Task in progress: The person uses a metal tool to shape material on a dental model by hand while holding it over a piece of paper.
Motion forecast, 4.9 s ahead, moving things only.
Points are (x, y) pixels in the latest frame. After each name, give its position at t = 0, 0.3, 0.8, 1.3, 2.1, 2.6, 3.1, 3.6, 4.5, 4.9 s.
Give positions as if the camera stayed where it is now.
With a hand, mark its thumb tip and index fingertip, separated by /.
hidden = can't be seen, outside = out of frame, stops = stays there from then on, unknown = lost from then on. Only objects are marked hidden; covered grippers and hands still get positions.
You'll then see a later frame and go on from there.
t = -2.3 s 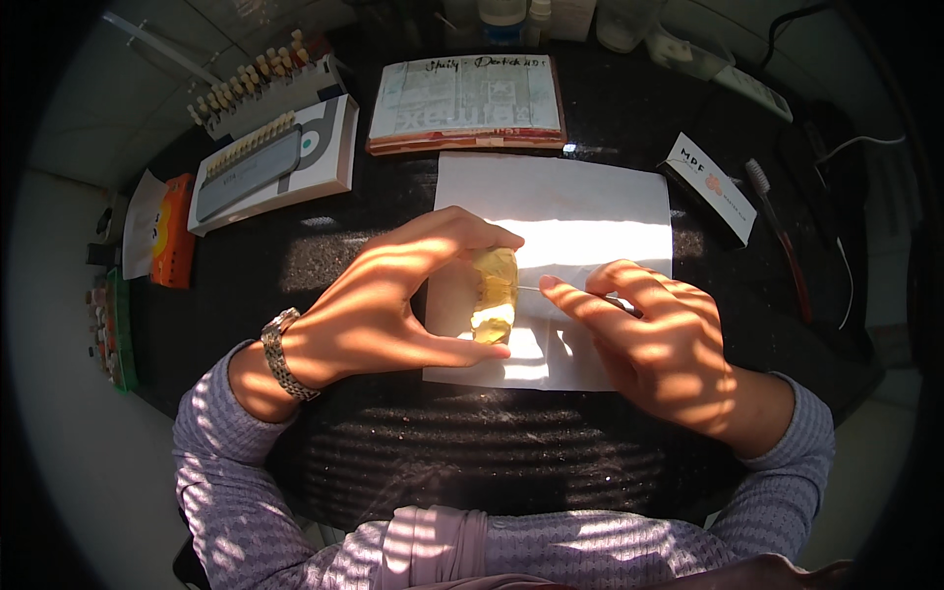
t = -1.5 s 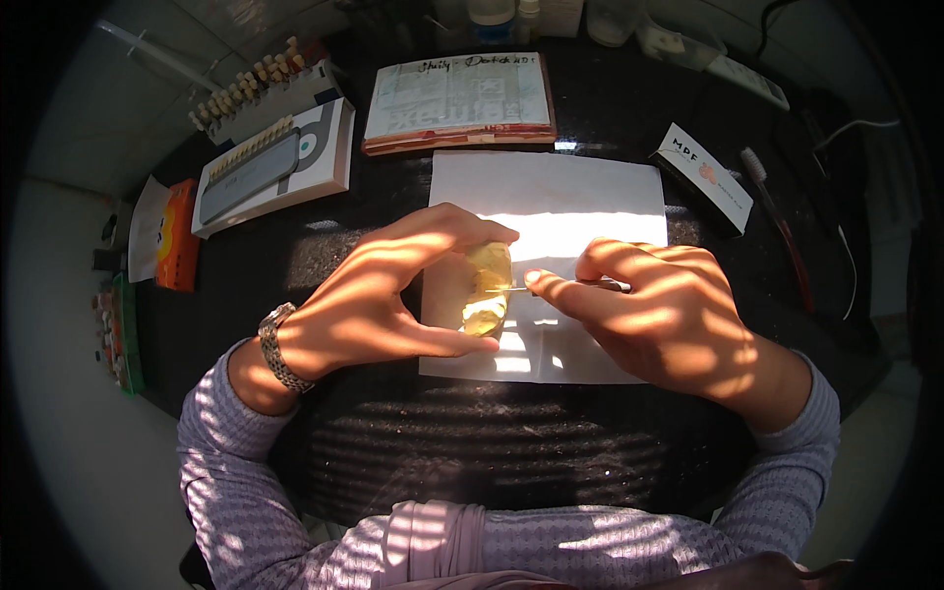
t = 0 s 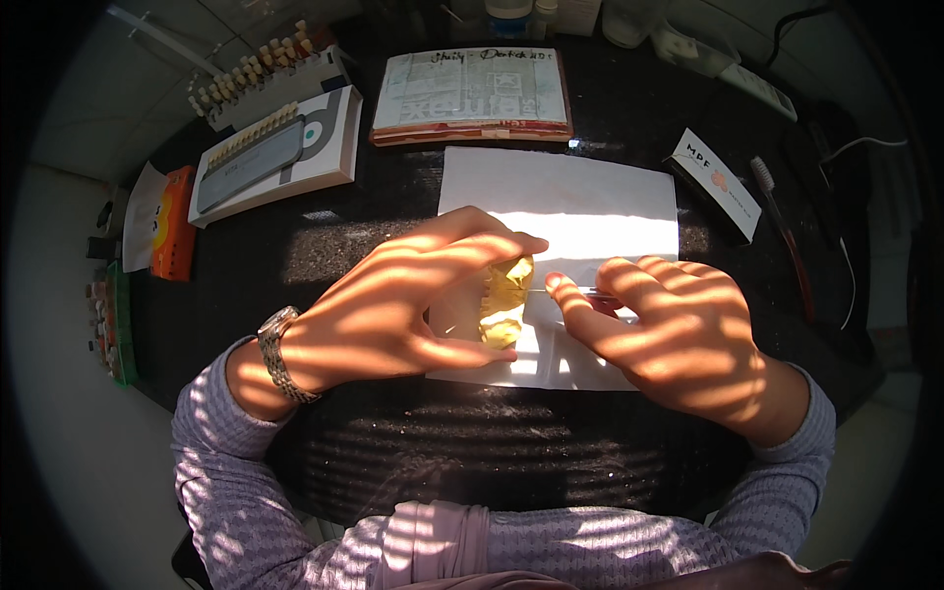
dental model with yellow putty: (501, 301) (503, 313) (500, 313) (497, 321) (492, 312) (496, 310) (496, 312) (494, 304) (490, 294) (489, 295)
metal scalpel: (590, 292) (582, 302) (585, 295) (573, 310) (572, 308) (572, 309) (579, 321) (574, 309) (572, 302) (577, 301)
left hand: (495, 367)/(535, 256) (503, 368)/(546, 274) (499, 370)/(529, 273) (494, 370)/(524, 284) (487, 364)/(503, 269) (492, 365)/(507, 270) (491, 365)/(509, 270) (489, 362)/(507, 263) (481, 355)/(503, 252) (483, 354)/(499, 255)
right hand: (598, 317)/(570, 289) (596, 328)/(574, 302) (594, 330)/(572, 294) (590, 333)/(559, 299) (583, 326)/(555, 294) (583, 328)/(555, 298) (583, 354)/(552, 322) (581, 331)/(554, 307) (573, 325)/(547, 294) (579, 339)/(554, 301)

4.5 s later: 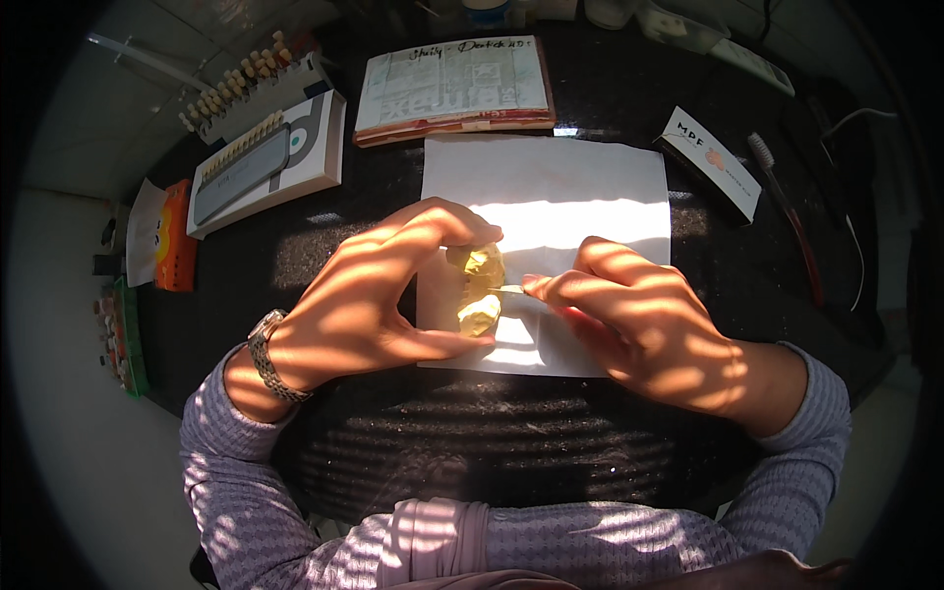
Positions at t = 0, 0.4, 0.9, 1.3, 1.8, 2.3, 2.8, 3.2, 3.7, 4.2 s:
metal scalpel: (563, 292) (568, 292) (568, 289) (570, 277) (568, 299) (570, 281) (570, 273) (572, 282) (576, 276) (575, 269)
right hand: (567, 316)/(535, 285) (572, 331)/(543, 293) (572, 315)/(540, 289) (571, 320)/(538, 289) (579, 343)/(543, 300) (578, 321)/(539, 284) (576, 312)/(538, 278) (576, 310)/(543, 277) (577, 312)/(560, 269) (578, 294)/(565, 266)

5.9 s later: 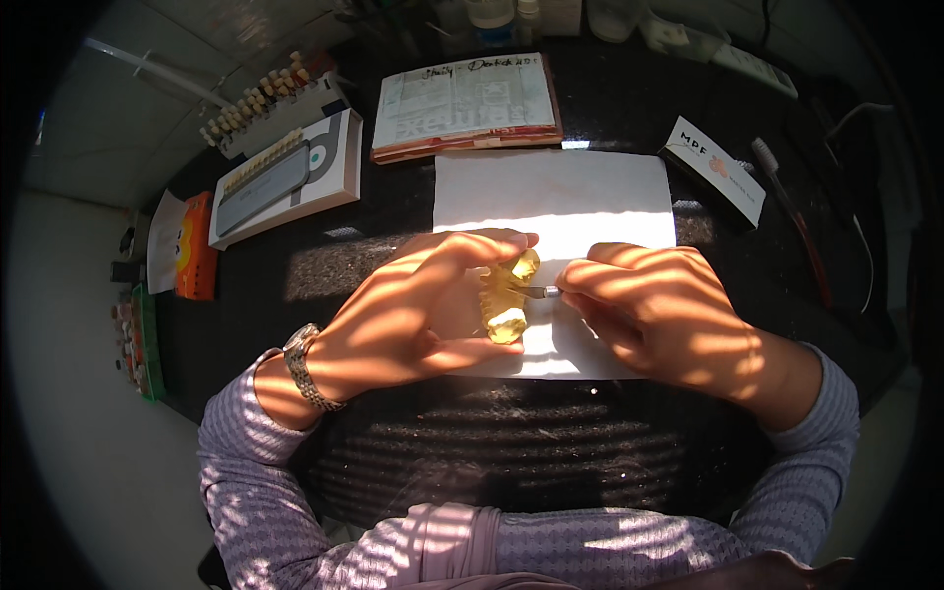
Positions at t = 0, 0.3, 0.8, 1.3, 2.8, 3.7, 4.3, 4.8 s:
metal scalpel: (584, 289) (583, 283) (582, 305) (579, 305) (581, 314) (579, 305) (577, 314) (580, 304)
left hand: (506, 364)/(517, 252) (501, 356)/(497, 248) (502, 365)/(505, 265) (501, 369)/(507, 271) unknown
right hand: (587, 316)/(568, 284) (589, 305)/(570, 276) (579, 315)/(565, 296) (583, 325)/(563, 299) (570, 323)/(571, 313) (570, 316)/(567, 300) (582, 350)/(561, 317) (573, 330)/(570, 310)

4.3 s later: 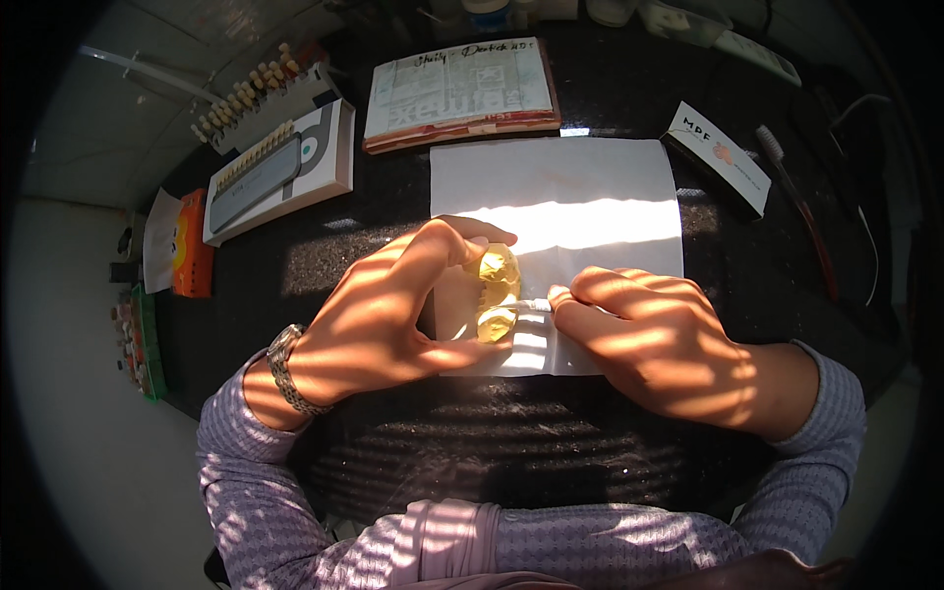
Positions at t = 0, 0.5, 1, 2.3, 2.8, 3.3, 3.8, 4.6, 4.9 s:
dental model with yellow putty: (496, 295) (494, 291) (498, 293) (500, 280) (500, 269) (500, 268) (495, 282) (495, 289) (499, 307)
metal scalpel: (578, 305) (581, 296) (585, 263) (587, 251) (588, 249) (589, 250) (585, 263) (584, 275) (581, 302)
left hand: (495, 347)/(467, 265) (493, 345)/(467, 258) (491, 355)/(487, 257) (498, 354)/(493, 213) (498, 342)/(496, 204) (498, 341)/(491, 208) (491, 352)/(483, 222) (486, 352)/(484, 231) (490, 364)/(496, 268)
right hand: (584, 343)/(561, 309) (574, 322)/(570, 302) (579, 300)/(561, 275) (584, 282)/(568, 260) (594, 284)/(565, 252) (596, 283)/(567, 249) (586, 290)/(564, 263) (587, 298)/(577, 275) (586, 322)/(569, 300)

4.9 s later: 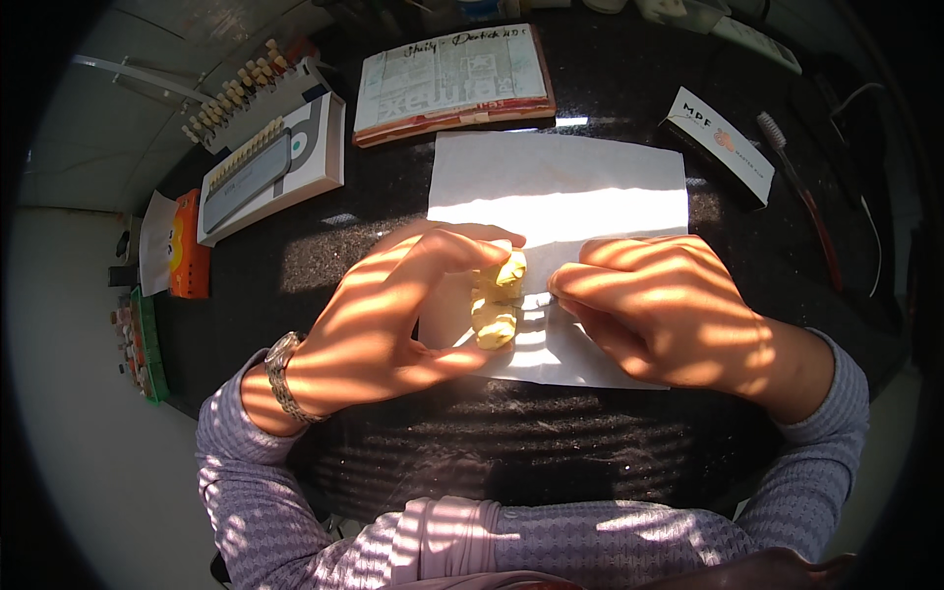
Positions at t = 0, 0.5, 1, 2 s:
left hand: (488, 360)/(491, 261) (492, 360)/(491, 267) (493, 353)/(472, 278) (494, 356)/(479, 275)
right hand: (585, 315)/(567, 292) (584, 316)/(575, 295) (584, 339)/(560, 293) (581, 314)/(568, 296)

